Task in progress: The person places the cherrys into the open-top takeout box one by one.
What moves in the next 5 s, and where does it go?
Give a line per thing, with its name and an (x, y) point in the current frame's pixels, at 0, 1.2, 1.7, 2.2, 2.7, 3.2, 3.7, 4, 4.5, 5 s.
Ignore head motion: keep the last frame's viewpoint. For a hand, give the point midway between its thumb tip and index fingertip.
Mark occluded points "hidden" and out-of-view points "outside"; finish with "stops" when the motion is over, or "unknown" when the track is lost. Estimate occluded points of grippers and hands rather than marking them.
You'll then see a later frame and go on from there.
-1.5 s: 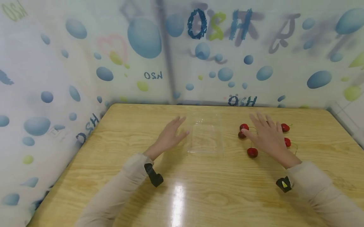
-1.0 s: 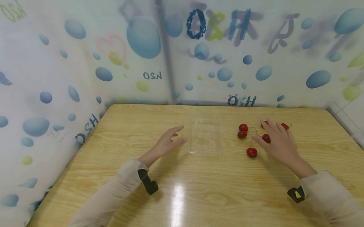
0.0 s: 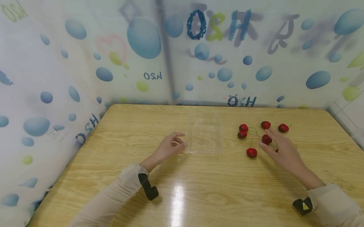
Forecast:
right hand: (260, 136) (261, 140) (253, 140) (250, 140) (251, 142) (252, 143) (254, 144) (254, 144) (254, 142) (252, 138)

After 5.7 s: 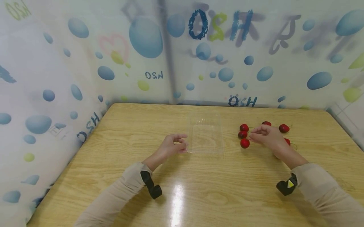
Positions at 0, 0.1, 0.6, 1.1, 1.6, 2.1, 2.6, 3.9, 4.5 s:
red cherry with stem: (245, 143) (244, 143) (236, 137) (227, 130) (215, 130) (208, 132) (207, 135) (201, 137) (197, 132)
right hand: (247, 134) (246, 133) (239, 128) (227, 121) (214, 121) (205, 124) (204, 128) (200, 131) (199, 130)

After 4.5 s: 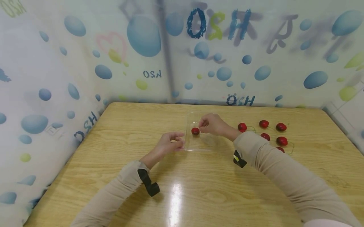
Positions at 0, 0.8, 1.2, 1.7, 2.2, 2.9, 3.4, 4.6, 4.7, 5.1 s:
right hand: (197, 129) (199, 123) (202, 119) (214, 116) (232, 119) (250, 126) (268, 130) (286, 145) (286, 147) (286, 150)

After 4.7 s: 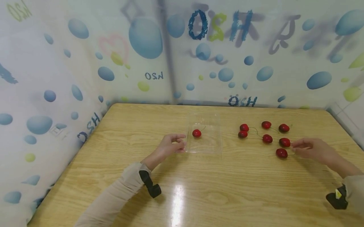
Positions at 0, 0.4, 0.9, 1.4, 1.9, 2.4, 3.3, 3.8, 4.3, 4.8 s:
dark red cherry with stem: (282, 153) (282, 153) (282, 153) (281, 155) (279, 151) (277, 150) (273, 147) (268, 143) (258, 139) (246, 136)
right hand: (289, 148) (289, 152) (288, 155) (288, 155) (287, 154) (287, 152) (285, 151) (279, 148) (269, 143) (256, 139)

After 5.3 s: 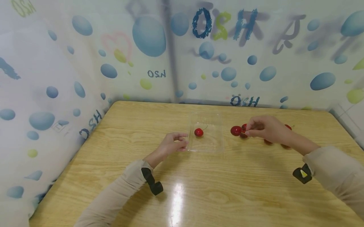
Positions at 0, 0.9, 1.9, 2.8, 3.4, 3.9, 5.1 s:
dark red cherry with stem: (236, 131) (219, 129) (211, 135) (204, 135) (202, 133) (201, 133) (200, 137)
right hand: (244, 133) (225, 129) (212, 131) (207, 133) (203, 132) (201, 132) (209, 125)

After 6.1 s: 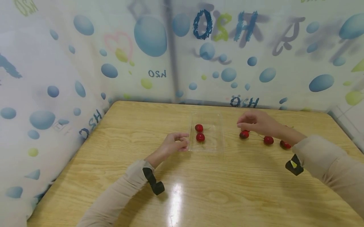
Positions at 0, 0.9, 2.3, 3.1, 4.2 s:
right hand: (235, 126) (274, 129) (294, 143) (291, 149) (292, 145)

